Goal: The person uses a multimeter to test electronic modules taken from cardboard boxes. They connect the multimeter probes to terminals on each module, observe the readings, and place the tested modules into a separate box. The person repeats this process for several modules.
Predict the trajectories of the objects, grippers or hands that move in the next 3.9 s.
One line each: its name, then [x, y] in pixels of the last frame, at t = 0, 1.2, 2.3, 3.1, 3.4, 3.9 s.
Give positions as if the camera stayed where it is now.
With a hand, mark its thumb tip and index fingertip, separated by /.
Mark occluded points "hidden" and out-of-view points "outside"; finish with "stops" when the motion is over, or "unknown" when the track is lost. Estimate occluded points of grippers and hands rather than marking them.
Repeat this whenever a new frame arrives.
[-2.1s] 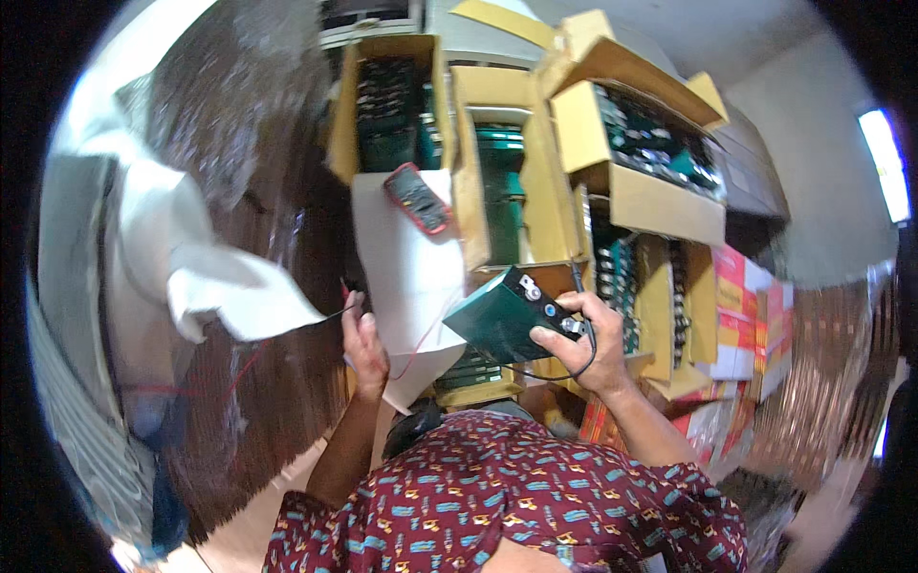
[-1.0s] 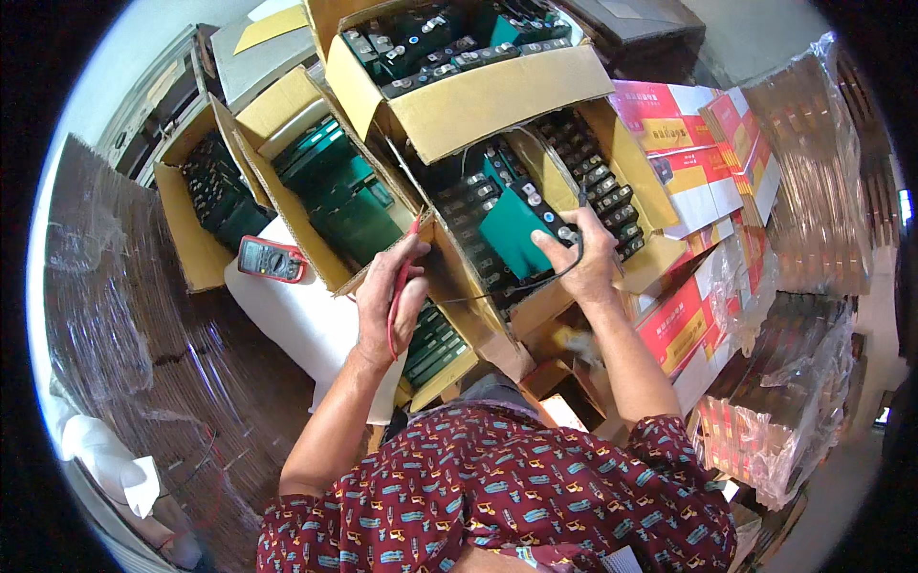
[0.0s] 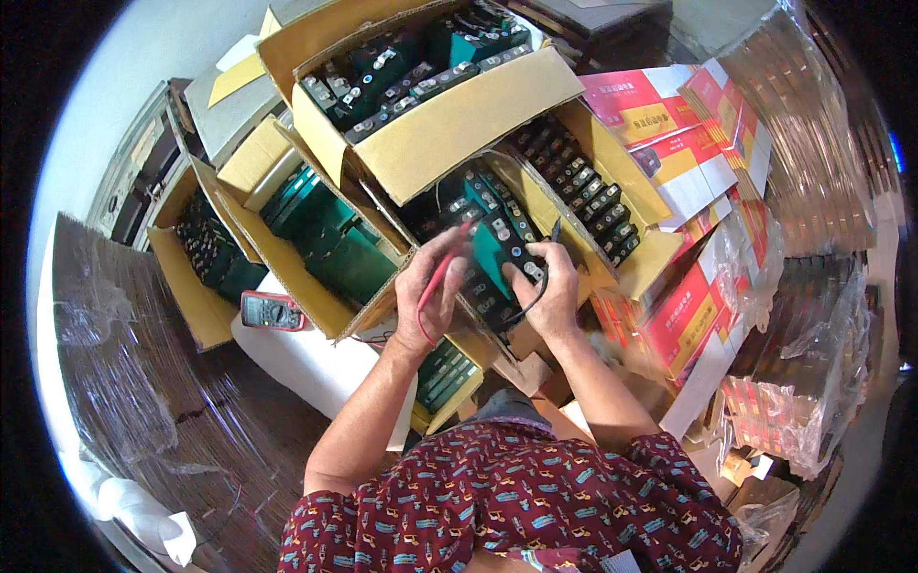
red test probe: [442, 266] [484, 300] [490, 306] [516, 304] [515, 305] [439, 305]
black test probe: [554, 238] [567, 249] [554, 269] [567, 252] [567, 254] [474, 289]
left hand: [461, 260]/[453, 231] [503, 292]/[503, 275] [511, 299]/[511, 283] [530, 293]/[530, 277] [526, 296]/[528, 280] [451, 287]/[485, 277]
right hand: [512, 266]/[531, 251] [563, 251]/[560, 230] [532, 257]/[531, 244] [550, 245]/[547, 232] [548, 246]/[544, 234] [487, 319]/[474, 306]

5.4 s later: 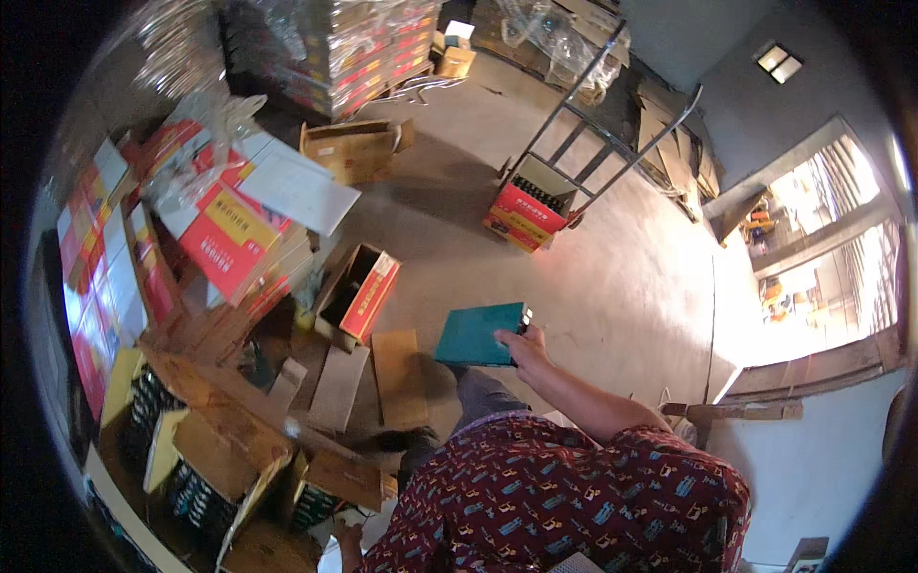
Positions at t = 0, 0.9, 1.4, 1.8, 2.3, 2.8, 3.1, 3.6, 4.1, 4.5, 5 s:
green battery cell: [482, 334] [559, 236] [566, 207] [544, 221] [544, 241] [536, 245] [540, 232] hidden hidden hidden hidden
left hand: [356, 524]/[337, 515] [385, 387]/[378, 387] [396, 315]/[391, 320] [435, 319]/[428, 328] [436, 323]/[426, 332] [442, 321]/[431, 330] [455, 328]/[445, 336] [515, 362]/[509, 374] [524, 433]/[522, 433] [482, 452]/[477, 453] [383, 516]/[383, 516]
right hand: [496, 333]/[498, 327] [568, 239]/[568, 238] [570, 210]/[572, 212] [543, 223]/[547, 227] [538, 242]/[546, 244] [533, 249]/[545, 250] [548, 235]/[551, 235] [556, 232]/[554, 234] [511, 252]/[513, 253] [421, 286]/[425, 288] [300, 493]/[301, 493]

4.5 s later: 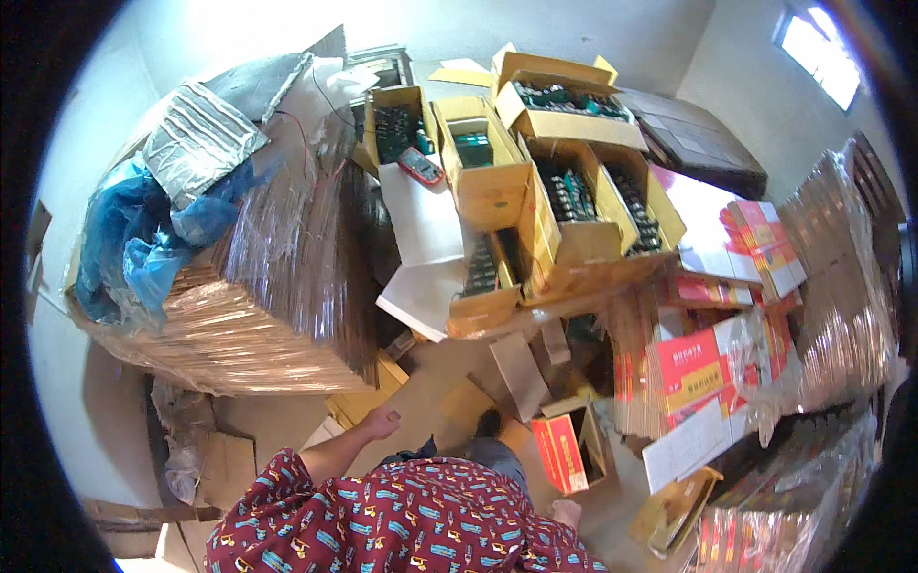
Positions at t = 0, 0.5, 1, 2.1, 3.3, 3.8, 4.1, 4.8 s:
red multimeter: [420, 168] [420, 168] [420, 168] [421, 190] [429, 163] [425, 150] stops
red test probe: hidden [493, 284] [493, 284] hidden [534, 138] [483, 242] [443, 243] [395, 171]
left hand: [399, 424]/[398, 420] [439, 313]/[435, 311] [459, 202]/[455, 209] [437, 205]/[419, 221] [438, 192]/[421, 189] [479, 210]/[479, 215] [431, 218]/[431, 215] [409, 129]/[408, 122]
right hand: [556, 499]/[553, 501] [520, 285]/[518, 285] [501, 290]/[499, 293] [457, 202]/[457, 203] [606, 95]/[595, 88] [536, 99]/[535, 91] [530, 136]/[534, 134] [429, 135]/[430, 131]

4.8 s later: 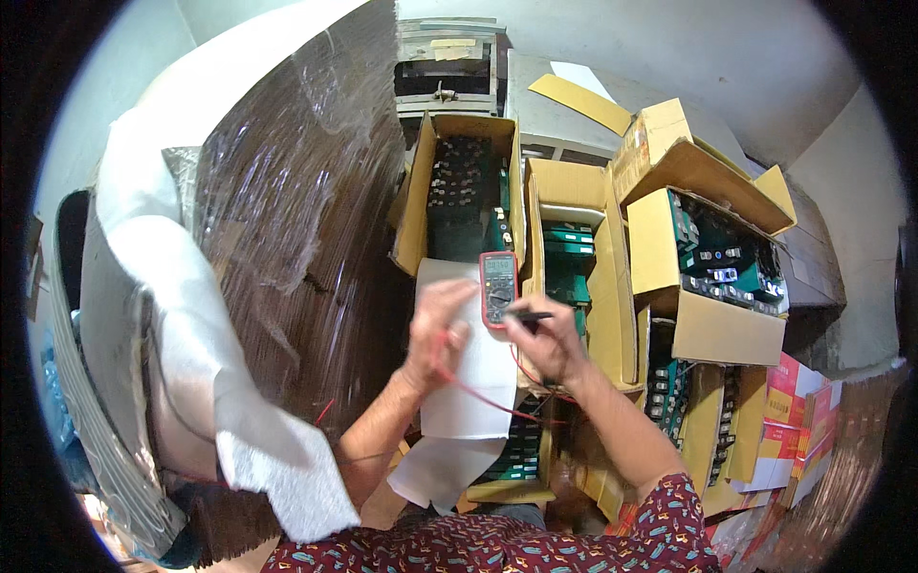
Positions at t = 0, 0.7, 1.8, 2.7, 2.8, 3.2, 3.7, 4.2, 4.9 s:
red test probe: [438, 344] [436, 245] [452, 295] [428, 276] [428, 276] [427, 277] [430, 280] [430, 279] [428, 266]
black test probe: [528, 315] [499, 197] [489, 239] stops
green battery cell: [453, 229] [457, 238] [457, 265] stops
left hand: [472, 325]/[475, 287] [454, 234]/[453, 222] [459, 287]/[458, 269] [441, 267]/[437, 263] [440, 267]/[437, 263] [438, 269]/[436, 265] [440, 270]/[437, 265] [440, 270]/[438, 265] [439, 252]/[436, 248]
right hand: [509, 322]/[512, 312] [485, 193]/[482, 191] [481, 241]/[482, 245] stops

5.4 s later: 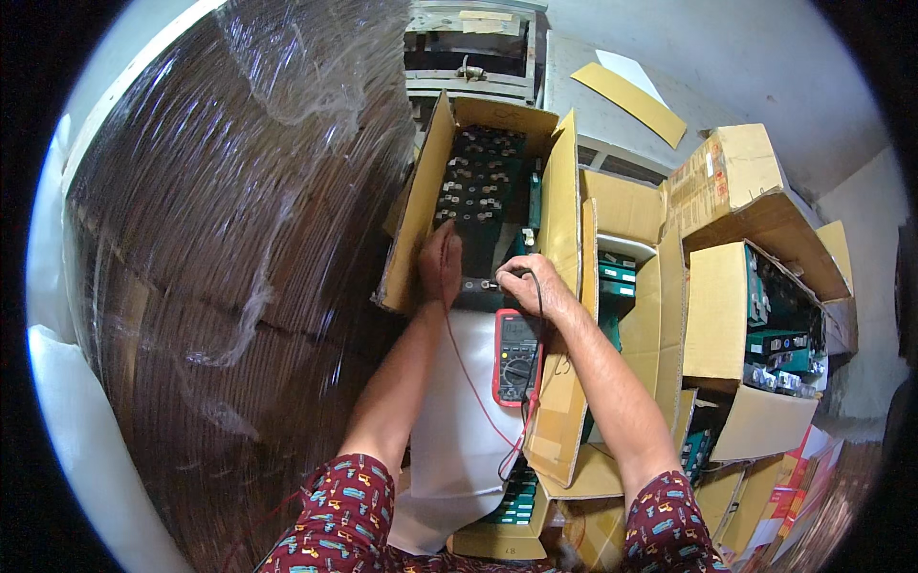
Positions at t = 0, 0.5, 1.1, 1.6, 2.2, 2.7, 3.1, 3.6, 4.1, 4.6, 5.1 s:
red test probe: [445, 244] [446, 243] [447, 242] [444, 240] [444, 235] [443, 235] [448, 226] stops
black test probe: [514, 274] [504, 208] [506, 213] [504, 210] [499, 209] [497, 209] [500, 216] [502, 220] [505, 199] stops
green battery cell: [475, 291] [475, 291] [475, 291] [475, 291] [475, 291] [475, 291] [475, 291] [478, 244] stops
right hand: [502, 274]/[501, 276] [494, 207]/[494, 205] [496, 219]/[496, 218] [500, 217]/[499, 218] [493, 218]/[492, 214] [492, 215]/[493, 212] [497, 222]/[495, 219] [499, 224]/[497, 221] [499, 202]/[499, 199] stops

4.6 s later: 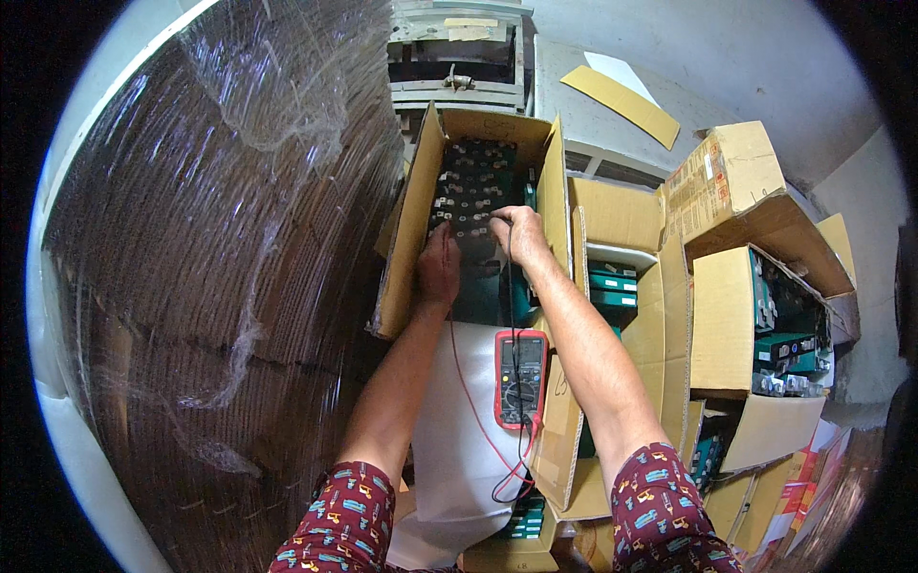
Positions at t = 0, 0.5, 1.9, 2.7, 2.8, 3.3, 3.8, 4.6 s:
black test probe: [498, 216] [499, 217] [492, 215] [493, 219] [490, 219] [495, 196] [500, 203] [502, 203]
left hand: [451, 240]/[448, 222] [451, 240]/[447, 222] [448, 235]/[445, 219] [451, 228]/[445, 214] [453, 222]/[446, 207] stops
right hand: [493, 224]/[492, 217] [493, 224]/[493, 217] [488, 224]/[488, 217] [493, 227]/[490, 226] [491, 223]/[488, 220] [489, 203]/[488, 194] [494, 208]/[493, 201] [491, 208]/[491, 205]

